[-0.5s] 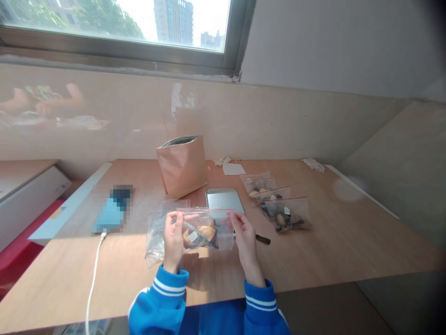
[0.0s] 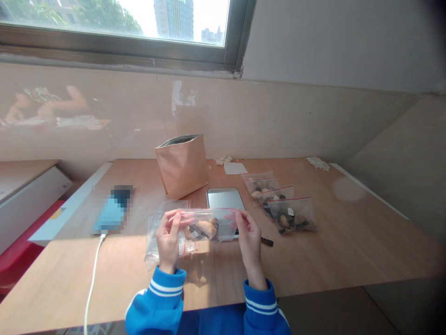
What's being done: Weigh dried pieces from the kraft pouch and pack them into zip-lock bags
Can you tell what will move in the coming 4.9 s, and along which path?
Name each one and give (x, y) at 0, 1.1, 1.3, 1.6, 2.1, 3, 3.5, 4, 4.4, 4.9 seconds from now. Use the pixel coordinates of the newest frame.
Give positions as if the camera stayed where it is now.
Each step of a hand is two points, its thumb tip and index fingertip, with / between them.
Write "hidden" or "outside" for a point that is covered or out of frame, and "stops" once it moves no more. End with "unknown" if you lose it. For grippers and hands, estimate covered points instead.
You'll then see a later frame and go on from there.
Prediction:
filled zip-lock bag of dried pieces: (206, 226) (207, 218) (209, 221) (209, 221) (207, 221) (198, 228) (200, 229) (196, 230) (195, 231) (200, 232)
left hand: (180, 214)/(181, 214) (183, 208)/(181, 205) (182, 209)/(183, 205) (182, 210)/(181, 207) (179, 212)/(179, 207) (176, 218)/(176, 215) (178, 219)/(180, 215) (183, 221)/(183, 217) (182, 219)/(182, 219) (193, 223)/(193, 223)
right hand: (237, 212)/(231, 213) (237, 204)/(230, 204) (241, 204)/(229, 206) (238, 205)/(233, 209) (232, 207)/(230, 206) (216, 214)/(213, 210) (220, 214)/(218, 213) (210, 218)/(208, 219) (211, 216)/(209, 217) (207, 222)/(206, 221)

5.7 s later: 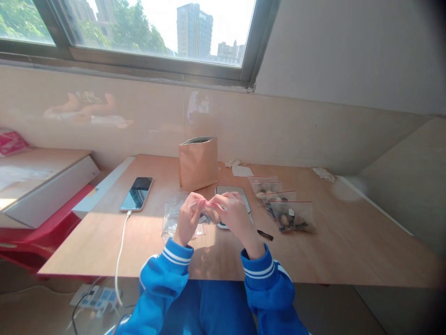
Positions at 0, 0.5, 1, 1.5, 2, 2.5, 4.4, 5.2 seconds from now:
filled zip-lock bag of dried pieces: (210, 215) (213, 212) (212, 209) (209, 209) (228, 214) (307, 234) (303, 221) (303, 221)
kraft paper pouch: (199, 164) (199, 164) (199, 164) (199, 164) (199, 164) (199, 164) hidden (202, 189)
left hand: (204, 200)/(207, 206) (208, 199)/(206, 206) (199, 198)/(204, 202) (190, 196)/(195, 199) (207, 199)/(215, 209) (187, 187)/(191, 191) unknown
right hand: (208, 202)/(211, 207) (212, 202)/(212, 205) (215, 199)/(214, 201) (224, 196)/(220, 202) (248, 201)/(247, 206) (325, 215)/(333, 220) (212, 192)/(209, 198) (200, 188)/(196, 187)

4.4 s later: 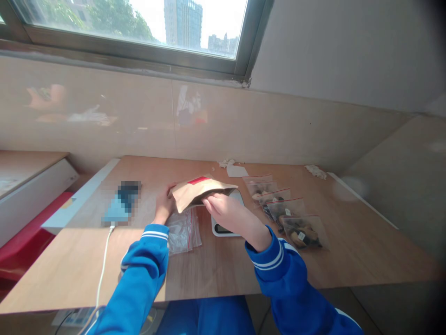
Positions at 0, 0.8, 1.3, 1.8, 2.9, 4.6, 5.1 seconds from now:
kraft paper pouch: hidden (195, 193) (188, 184) (196, 182) hidden (201, 194) (200, 193)
bunch of dark and tan dried pieces: hidden hidden hidden (214, 178) (232, 202) hidden hidden
right hand: (207, 202)/(204, 208) (193, 194)/(189, 193) (207, 182)/(191, 186) (224, 177)/(218, 174) (237, 201)/(239, 189) unknown

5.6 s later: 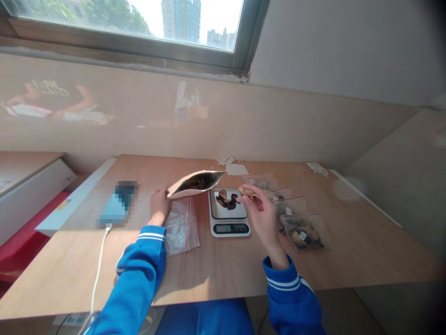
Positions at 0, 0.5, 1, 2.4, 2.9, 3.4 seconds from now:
kraft paper pouch: (194, 184) (194, 181) (194, 180) (198, 194) (195, 192) (191, 190)
handful of tan dried pieces: (246, 192) (223, 207) (235, 206) hidden hidden hidden
right hand: (240, 199)/(238, 191) (221, 209)/(218, 201) (237, 205)/(235, 198) unknown

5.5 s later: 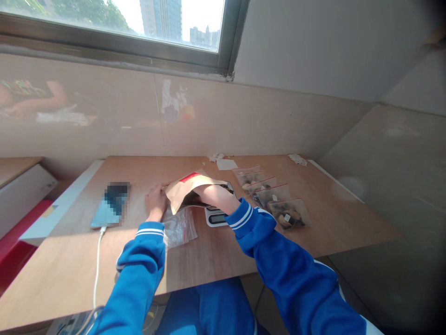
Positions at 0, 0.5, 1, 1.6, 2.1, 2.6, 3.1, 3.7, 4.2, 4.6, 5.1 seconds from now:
kraft paper pouch: (190, 189) (185, 185) (186, 183) (187, 181) (177, 168) (169, 162) stops
clear zip-lock bag with red seal: hidden hidden hidden hidden (177, 217) (177, 217) (177, 217) (169, 215) (197, 213) (194, 198) (197, 199)

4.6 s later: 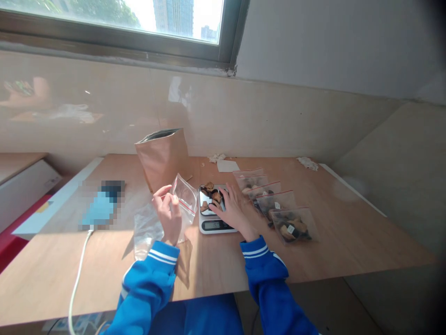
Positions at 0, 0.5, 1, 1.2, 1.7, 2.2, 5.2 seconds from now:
bunch of dark and tan dried pieces: (208, 190) (208, 190) (208, 190) (208, 190) (208, 190) (208, 190) (185, 190)
handful of tan dried pieces: (219, 198) (225, 199) (227, 197) (225, 196) (253, 174) (216, 183) hidden
left hand: (174, 196)/(179, 205) (180, 202)/(186, 199) (179, 202)/(187, 206) (177, 201)/(183, 208) (177, 202)/(185, 206) (177, 203)/(186, 204) (171, 201)/(175, 189)
right hand: (212, 204)/(218, 188) (222, 201)/(223, 190) (226, 197)/(224, 192) (223, 192)/(219, 188) (261, 153)/(248, 154) (220, 166)/(216, 166) (178, 189)/(181, 185)

